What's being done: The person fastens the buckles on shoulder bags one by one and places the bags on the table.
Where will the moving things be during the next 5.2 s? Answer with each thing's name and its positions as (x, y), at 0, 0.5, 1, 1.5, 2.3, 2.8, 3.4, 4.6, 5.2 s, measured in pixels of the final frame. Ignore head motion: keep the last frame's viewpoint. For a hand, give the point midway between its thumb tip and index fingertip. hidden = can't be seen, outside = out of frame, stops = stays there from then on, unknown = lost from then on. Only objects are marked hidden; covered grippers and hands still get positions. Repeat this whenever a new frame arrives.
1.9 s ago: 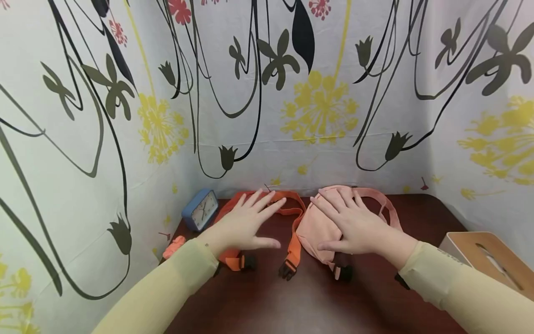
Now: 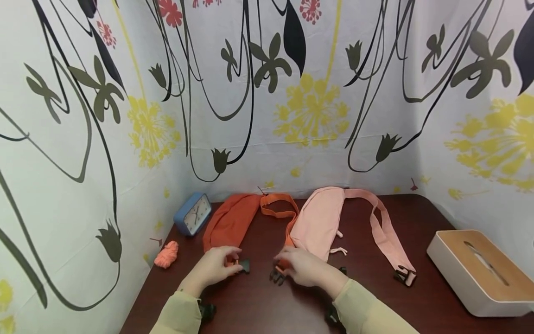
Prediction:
right hand: (283, 266) (279, 268) (278, 267) (276, 264) (271, 261) (265, 258) (260, 260) (256, 263) (254, 262)

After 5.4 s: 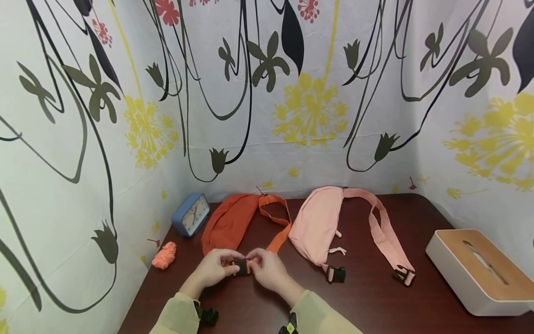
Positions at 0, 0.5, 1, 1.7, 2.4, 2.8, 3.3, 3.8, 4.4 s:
left hand: (247, 263) (247, 264) (247, 263) (246, 251) (281, 250) (305, 253) (324, 256) (336, 263) (338, 266)
right hand: (253, 263) (252, 263) (252, 263) (256, 256) (314, 236) (357, 231) (389, 244) (399, 272) (393, 269)

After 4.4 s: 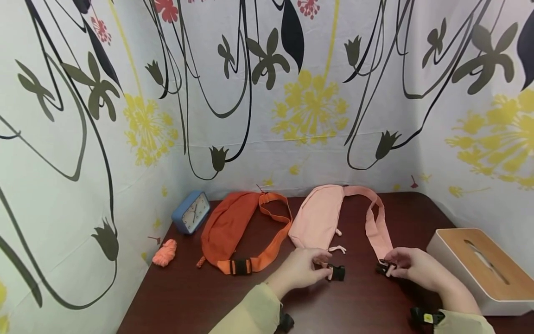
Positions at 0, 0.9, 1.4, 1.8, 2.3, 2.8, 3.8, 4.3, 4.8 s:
right hand: (393, 268) (368, 253) (364, 249) (360, 252) (356, 253) (352, 254) (348, 256) stops

